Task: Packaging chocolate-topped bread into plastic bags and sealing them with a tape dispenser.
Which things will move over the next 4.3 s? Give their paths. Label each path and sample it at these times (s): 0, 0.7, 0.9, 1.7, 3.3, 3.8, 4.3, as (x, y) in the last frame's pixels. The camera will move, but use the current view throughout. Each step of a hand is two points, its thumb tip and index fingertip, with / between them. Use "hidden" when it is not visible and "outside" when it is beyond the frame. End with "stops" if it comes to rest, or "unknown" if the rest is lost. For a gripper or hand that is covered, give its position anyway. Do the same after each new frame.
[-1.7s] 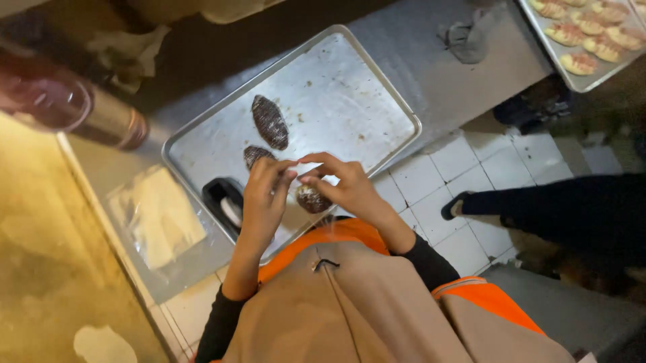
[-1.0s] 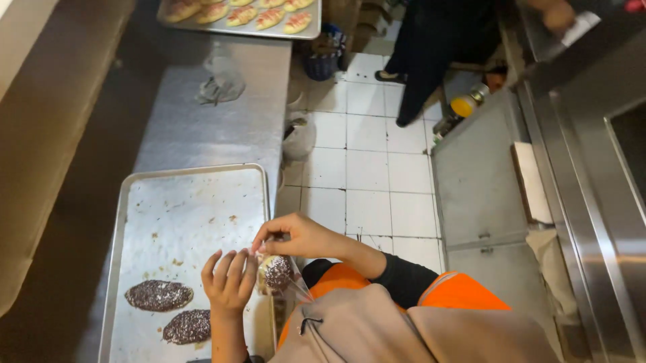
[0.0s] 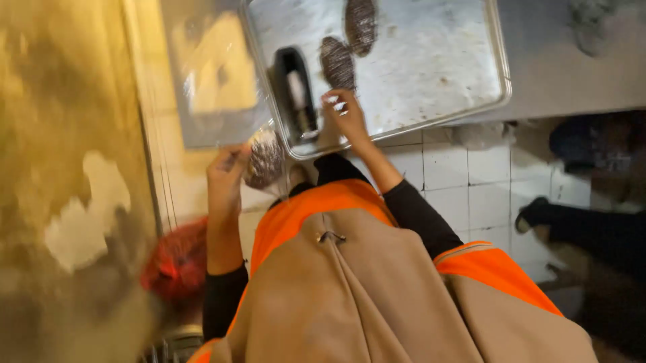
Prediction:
chocolate-topped bread in clear bag: (263, 158) (225, 149) (228, 146) (277, 183) hidden hidden hidden
clear plastic bag: hidden hidden hidden hidden hidden (224, 42) (337, 125)
left hand: (246, 149)/(249, 145) (204, 140)/(204, 135) (199, 134)/(204, 128) (241, 160)/(255, 164) (227, 94)/(224, 85) (254, 75)/(247, 70) (288, 87)/(288, 76)
right hand: (324, 103)/(324, 100) (312, 133)/(315, 139) (323, 132)/(329, 137) (292, 186)/(321, 174) outside (296, 62)/(287, 52) (401, 86)/(384, 73)

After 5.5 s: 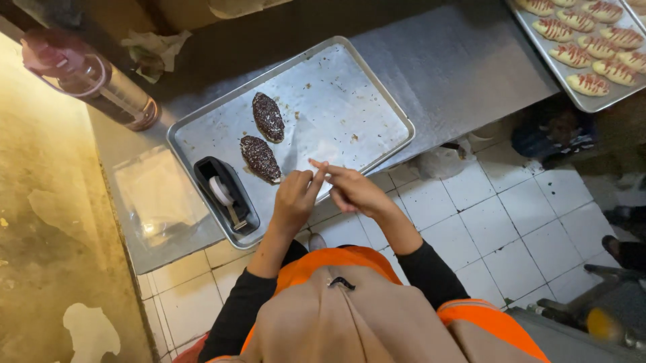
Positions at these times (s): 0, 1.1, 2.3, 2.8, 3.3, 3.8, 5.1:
chocolate-topped bread: (268, 117) (268, 117) (268, 113) (307, 103) (266, 164) (242, 185) (289, 182)
clear plastic bag: (311, 153) (297, 181) (203, 222) (228, 194) (234, 188) (235, 192) (290, 184)
left hand: (314, 183)/(322, 159) (335, 222)/(330, 206) (158, 237)/(172, 234) (188, 206)/(204, 199) (197, 199)/(216, 184) (207, 199)/(228, 175) (258, 190)/(279, 179)
right hand: (328, 180)/(313, 167) (310, 190)/(305, 158) (281, 136)/(287, 128) (339, 102)/(337, 88) (295, 152)/(289, 136) (265, 205)/(254, 155) (323, 143)/(323, 129)

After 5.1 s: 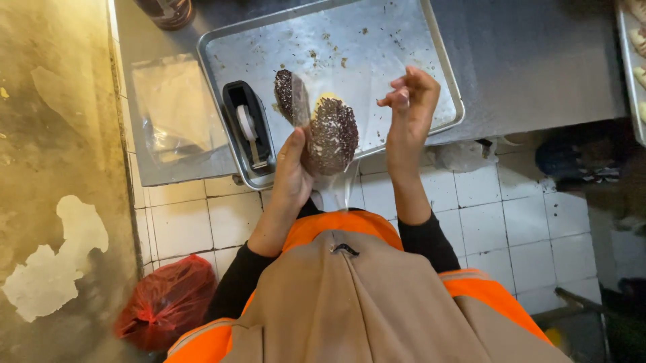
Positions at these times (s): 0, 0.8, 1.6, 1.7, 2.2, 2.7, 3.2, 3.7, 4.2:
chocolate-topped bread: (330, 134) (335, 166) (342, 152) (347, 162) (349, 161) (317, 165) (274, 188) (245, 200) (234, 209)
clear plastic bag: (330, 136) (334, 170) (340, 155) (347, 167) (346, 163) (317, 169) (276, 188) (248, 201) (238, 209)
left hand: (296, 133)/(319, 127) (298, 151)/(312, 144) (300, 142)/(312, 137) (309, 147)/(320, 140) (331, 150)/(324, 133) (320, 176)/(317, 150) (266, 156)/(259, 145) (228, 159)/(226, 162) (224, 182)/(230, 174)
right hand: (394, 101)/(393, 84) (376, 146)/(362, 108) (394, 133)/(381, 113) (367, 154)/(367, 122) (341, 165)/(350, 144) (319, 161)/(325, 134) (279, 163)/(286, 152) (257, 161)/(255, 150) (240, 167)/(239, 167)

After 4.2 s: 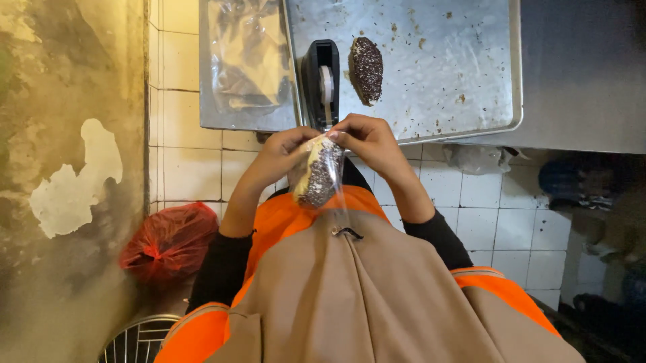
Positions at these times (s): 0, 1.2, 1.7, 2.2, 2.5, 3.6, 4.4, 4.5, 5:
chocolate-topped bread: (319, 173) (295, 128) (337, 162) (333, 134) (307, 82) hidden hidden hidden hidden
clear plastic bag: (321, 174) (293, 135) (333, 165) (328, 134) (305, 91) hidden hidden hidden hidden
clear plastic bag: hidden hidden hidden hidden hidden hidden (319, 101) (333, 83) (325, 38)
left hand: (312, 145)/(318, 139) (267, 106)/(275, 105) (307, 152)/(316, 158) (294, 106)/(301, 93) (260, 53)/(262, 37) (250, 78)/(240, 54) (285, 67)/(287, 63) (289, 70)/(290, 69) (322, 81)/(321, 67)
right hand: (335, 134)/(331, 134) (341, 143)/(340, 144) (350, 167)/(345, 175) (347, 157)/(352, 120) (330, 109)/(324, 65) outside (358, 62)/(327, 53) (379, 57)/(378, 35) (348, 100)/(344, 78)

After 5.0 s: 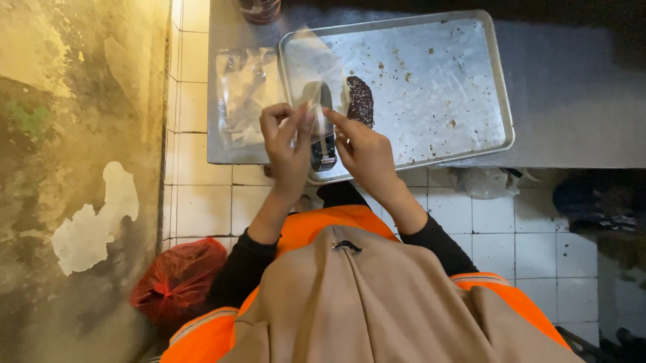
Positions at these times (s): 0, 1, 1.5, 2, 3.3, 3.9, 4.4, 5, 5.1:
chocolate-topped bread: (358, 103) (358, 103) (358, 103) (358, 103) (391, 97) (398, 92) (333, 110) (275, 129) (280, 130)
clear plastic bag: (311, 81) (318, 131) (316, 157) (275, 127) (287, 120) (295, 120) (289, 119) stops
left hand: (311, 117)/(310, 105) (322, 164)/(290, 113) (276, 131)/(276, 115) (232, 129)/(242, 118) (250, 121)/(263, 109) (254, 120)/(266, 109) (253, 121)/(270, 108) (255, 130)/(273, 115) (258, 131)/(282, 116)
right hand: (336, 131)/(329, 113) (324, 156)/(335, 113) (340, 185)/(330, 169) (363, 144)/(373, 133) (414, 113)/(419, 108) (452, 103)/(453, 86) (386, 98)/(383, 86) (338, 133)/(339, 83) (317, 156)/(327, 100)

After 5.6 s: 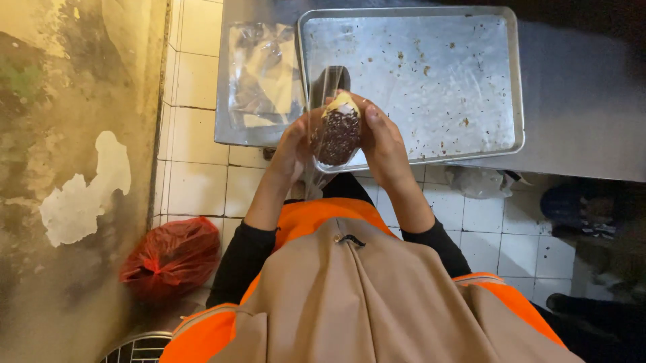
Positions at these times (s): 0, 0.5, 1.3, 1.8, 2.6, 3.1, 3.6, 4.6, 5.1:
chocolate-topped bread: (338, 129) (352, 128) (363, 147) (361, 153) (368, 166) (360, 166) (355, 185) (315, 185) (296, 171)
clear plastic bag: (332, 131) (347, 133) (360, 147) (360, 157) (364, 170) (361, 171) (355, 187) (314, 187) (296, 175)
left hand: (295, 123)/(326, 109) (314, 123)/(341, 119) (359, 151)/(345, 120) (369, 167)/(354, 117) (367, 162)/(348, 125) (354, 149)/(353, 143) (353, 143)/(352, 148) (306, 173)/(305, 171) (293, 171)/(291, 167)
right hand: (374, 107)/(345, 94) (391, 88)/(397, 71) (365, 152)/(371, 133) (360, 150)/(359, 134) (374, 142)/(391, 117) (366, 152)/(364, 142) (374, 144)/(370, 136) (345, 138)/(341, 141) (342, 137)/(343, 142)

